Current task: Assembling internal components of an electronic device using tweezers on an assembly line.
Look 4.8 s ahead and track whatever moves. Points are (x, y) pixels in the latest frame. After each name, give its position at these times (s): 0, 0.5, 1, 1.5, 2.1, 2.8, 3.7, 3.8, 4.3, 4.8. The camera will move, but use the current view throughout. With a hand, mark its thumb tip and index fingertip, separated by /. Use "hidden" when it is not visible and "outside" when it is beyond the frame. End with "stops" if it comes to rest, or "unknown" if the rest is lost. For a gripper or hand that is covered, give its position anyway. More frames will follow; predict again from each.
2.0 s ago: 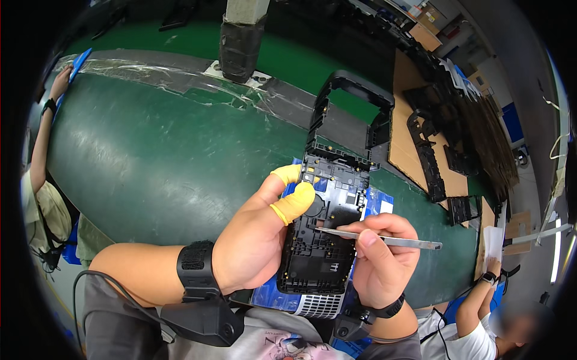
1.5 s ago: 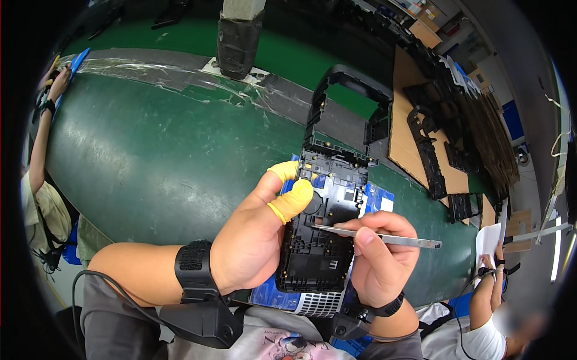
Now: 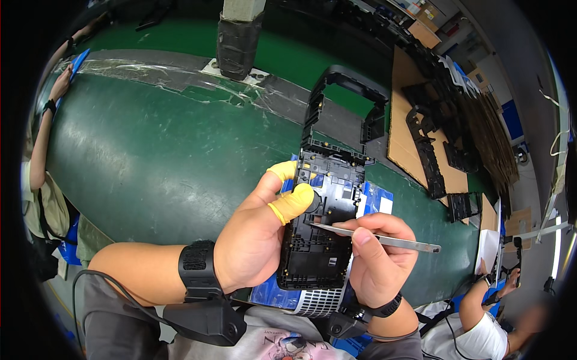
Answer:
metal tweezers: (375, 238) (377, 234) (403, 216) (433, 221) (450, 210) (381, 259) (393, 259) (394, 248) (369, 251) (369, 249)
black plastic device housing: (328, 187) (330, 185) (330, 181) (341, 93) (314, 55) stops
black plastic device housing: (426, 155) (426, 155) (426, 155) (426, 155) (421, 155) (322, 165) (323, 181) (328, 189) stops
left hand: (308, 185)/(318, 168) (316, 215)/(314, 167) (315, 215)/(313, 164) (334, 82)/(329, 74) (422, 140)/(410, 133) (292, 160)/(303, 147) (303, 185)/(308, 150) (308, 196)/(318, 160) (311, 203)/(321, 160) (315, 204)/(320, 161)
right hand: (360, 237)/(363, 222) (359, 232)/(362, 217) (406, 214)/(401, 197) (431, 215)/(428, 206) (455, 213)/(454, 200) (362, 257)/(364, 244) (384, 259)/(388, 240) (386, 248)/(389, 228) (360, 253)/(363, 235) (357, 252)/(361, 234)

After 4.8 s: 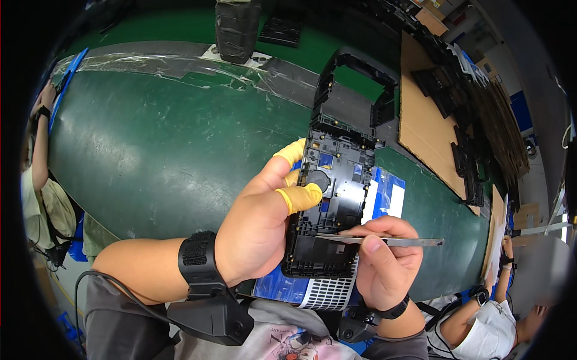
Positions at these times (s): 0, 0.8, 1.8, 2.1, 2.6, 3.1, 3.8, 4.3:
metal tweezers: (380, 240) (382, 239) (384, 257) (415, 260) (389, 225) (388, 226) (394, 224) (439, 180)
black plastic device housing: (337, 171) (339, 168) (313, 150) (336, 169) (341, 176) (340, 176) (339, 175) (372, 68)
left hand: (321, 190)/(326, 144) (317, 229)/(322, 143) (289, 137)/(300, 119) (316, 157)/(326, 142) (314, 170)/(330, 155) unknown
right hand: (367, 243)/(371, 223) (367, 238)/(369, 220) (366, 253)/(367, 243) (410, 257)/(412, 240) (378, 225)/(385, 207) (377, 228)/(382, 210) (393, 223)/(391, 207) (442, 176)/(437, 165)

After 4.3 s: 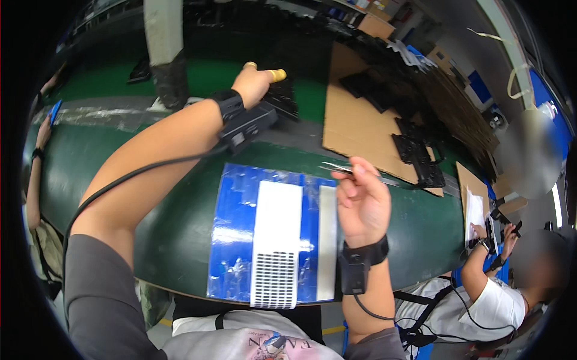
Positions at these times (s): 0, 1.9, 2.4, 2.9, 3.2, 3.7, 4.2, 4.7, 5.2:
metal tweezers: (359, 173) (358, 185) (355, 187) (424, 189) (408, 183) (407, 202) (352, 251) (329, 244) (329, 246)
black plastic device housing: (280, 92) (214, 58) (214, 58) (214, 58) (214, 58) (214, 58) (214, 58) (214, 58) hidden
black plastic device housing: hidden (417, 144) (417, 144) (417, 144) (381, 156) (367, 175) (239, 172) (225, 190) (229, 194)
right hand: (359, 168)/(353, 159) (373, 174)/(350, 169) (370, 173)/(349, 171) (419, 180)/(399, 177) (404, 188)/(408, 191) (382, 207)/(386, 202) (370, 216)/(325, 245) (322, 242)/(312, 237) (326, 238)/(319, 238)

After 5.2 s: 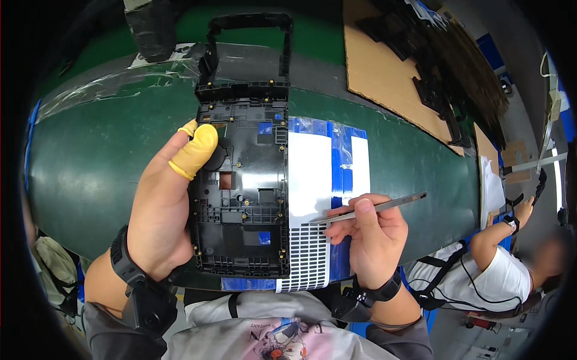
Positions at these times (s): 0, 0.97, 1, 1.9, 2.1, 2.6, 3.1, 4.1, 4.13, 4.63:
metal tweezers: (368, 211) (381, 174) (380, 174) (324, 186) (323, 185) (333, 179) (379, 209) (386, 208) (392, 206) (326, 166)
black plastic device housing: (243, 153) (233, 143) (231, 145) (192, 138) (198, 139) (182, 132) (214, 120) (210, 132) (211, 133) (154, 118)
left hand: (209, 127)/(228, 125) (215, 123)/(249, 108) (219, 128)/(248, 111) (208, 125)/(246, 111) (206, 128)/(243, 111) (250, 192)/(239, 110) (220, 154)/(221, 91) (207, 122)/(240, 105) (213, 127)/(243, 107) (207, 139)/(246, 112)
right hand: (365, 201)/(354, 201) (412, 173)/(385, 155) (404, 172)/(377, 153) (317, 176)/(332, 155) (316, 175)/(329, 157) (316, 173)/(332, 159) (379, 197)/(388, 192) (384, 197)/(389, 188) (396, 194)/(399, 185) (333, 141)/(330, 136)

